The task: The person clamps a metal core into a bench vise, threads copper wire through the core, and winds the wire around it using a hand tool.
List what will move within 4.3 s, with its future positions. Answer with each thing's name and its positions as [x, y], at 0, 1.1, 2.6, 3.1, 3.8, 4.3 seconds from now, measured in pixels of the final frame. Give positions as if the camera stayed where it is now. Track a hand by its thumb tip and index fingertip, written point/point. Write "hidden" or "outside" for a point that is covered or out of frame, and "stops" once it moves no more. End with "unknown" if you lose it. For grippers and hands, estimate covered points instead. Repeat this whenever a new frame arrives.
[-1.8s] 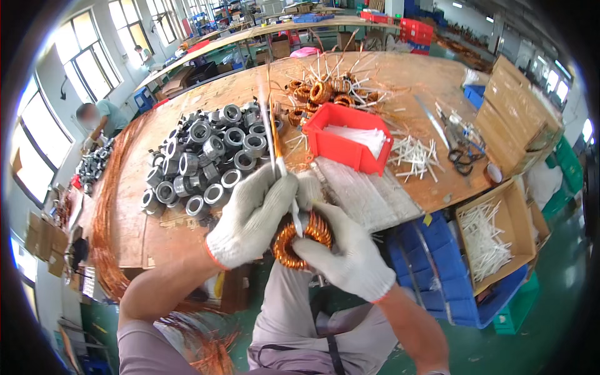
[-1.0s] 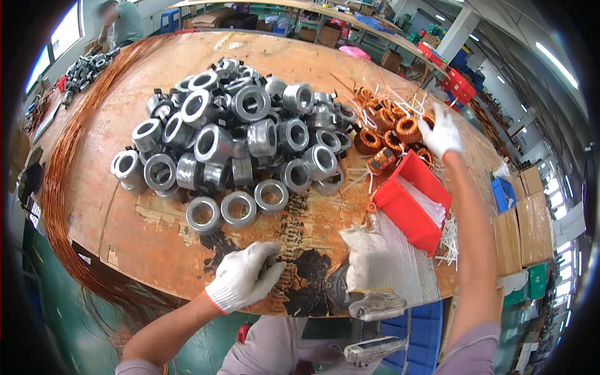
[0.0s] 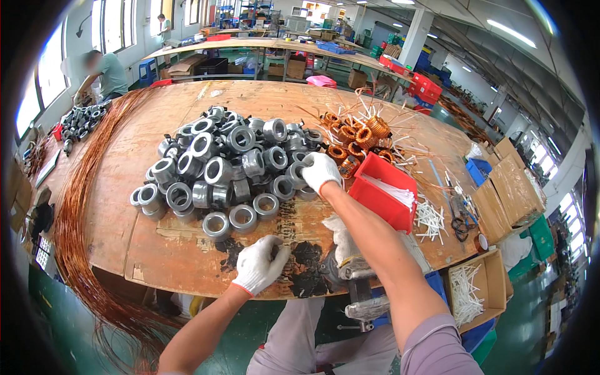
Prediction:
silver ring core with black tabs: [306, 169] [302, 215] [379, 275] [369, 267] [374, 277] [374, 277]
metal vise handle: [352, 327] hidden [328, 318] [335, 321] [344, 324] [344, 324]
bundle of long copper wires: [73, 206] [73, 206] [73, 206] [73, 206] [72, 284] [65, 268]
left hand: [287, 252]/[280, 244] [302, 215]/[303, 210] [384, 289]/[385, 258] [378, 286]/[375, 272] [106, 278]/[102, 279] [100, 285]/[90, 282]
right hand: [303, 169]/[304, 164] [393, 149]/[395, 139] [312, 354]/[320, 316] [324, 316]/[334, 310] [387, 321]/[403, 300] [331, 352]/[332, 343]

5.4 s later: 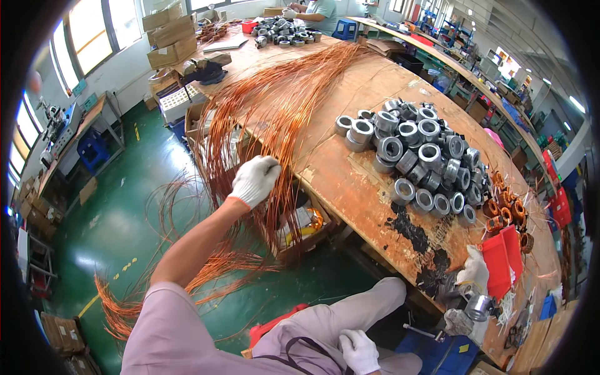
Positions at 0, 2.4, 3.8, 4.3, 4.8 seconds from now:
bundle of long copper wires: [258, 127] [370, 166] stops
single copper wire strand: hidden [476, 349] [459, 313] [447, 325] [489, 350]
right hand: [347, 339]/[347, 335] [473, 355]/[471, 354] [445, 341]/[457, 334] outside outside

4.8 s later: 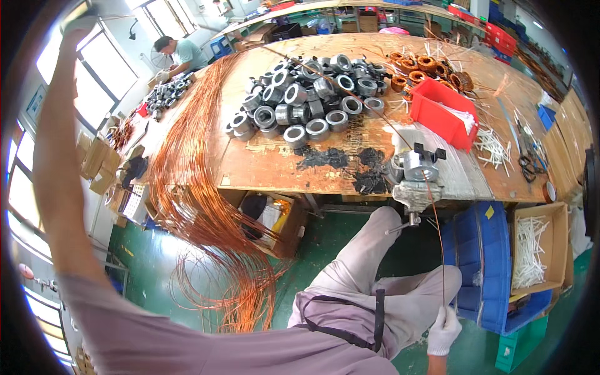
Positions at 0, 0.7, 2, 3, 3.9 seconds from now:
single copper wire strand: [431, 197] [383, 282] [422, 313] [392, 203] [508, 228]
left hand: [95, 15]/[99, 15] [452, 262]/[471, 256] [339, 300]/[351, 280] unknown
right hand: [439, 306]/[438, 305] [520, 293]/[517, 272] [517, 310]/[515, 299] [517, 284]/[501, 284] [497, 273]/[475, 271]

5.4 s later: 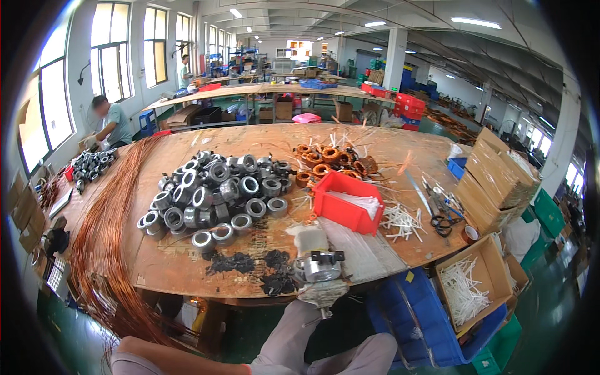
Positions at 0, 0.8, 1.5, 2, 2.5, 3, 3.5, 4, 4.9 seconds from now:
single copper wire strand: hidden [237, 295] [320, 316] [336, 310] [339, 307] [306, 309] [314, 241] [315, 233] [336, 242]
metal hook tool with orange end: hidden hidden hidden hidden hidden [313, 228] [313, 228] [372, 211] [333, 304]
left hand: outside outside [284, 335]/[283, 322] [287, 278]/[293, 271] [308, 285]/[299, 265] [331, 287]/[322, 265] [307, 272]/[314, 275] [305, 252]/[311, 260] [356, 222]/[349, 222]

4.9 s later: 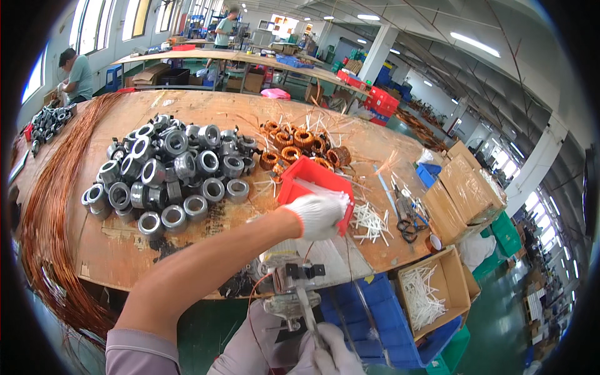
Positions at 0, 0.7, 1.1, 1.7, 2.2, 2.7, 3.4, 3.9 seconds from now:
single copper wire strand: [311, 244] [270, 308] [287, 314] [295, 332] [315, 329] [349, 178] [265, 299] [294, 326]
metal hook tool with orange end: [309, 317] hidden hidden [333, 356] hidden [314, 316] [343, 340] [356, 350]
left hand: [337, 224]/[328, 223] [338, 175]/[304, 179] [296, 285]/[289, 256] [289, 292]/[285, 254] [299, 209]/[297, 240] [341, 178]/[330, 200] [331, 211]/[297, 200] [293, 299]/[287, 257]

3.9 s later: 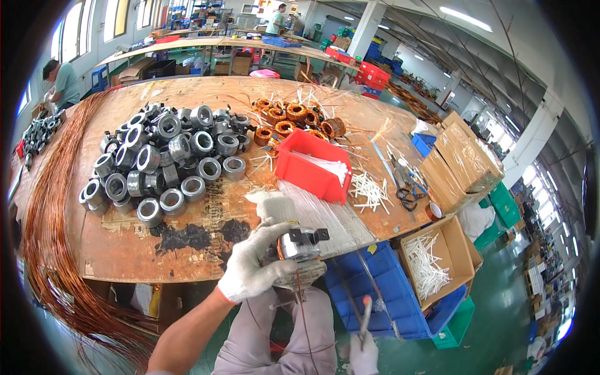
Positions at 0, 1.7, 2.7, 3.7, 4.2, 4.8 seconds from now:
single copper wire strand: [301, 300] [304, 211] [331, 278] [270, 297] [258, 257] [340, 191]
metal hook tool with orange end: [365, 322] [319, 287] hidden hidden hidden [293, 279]
left hand: [297, 269]/[288, 226] [340, 165]/[331, 186] [328, 303]/[311, 293] [367, 246]/[357, 237] [292, 328]/[296, 309] [308, 168]/[300, 189]
right hand: [358, 341]/[362, 337] [318, 315]/[316, 307] outside outside outside [297, 302]/[282, 305]

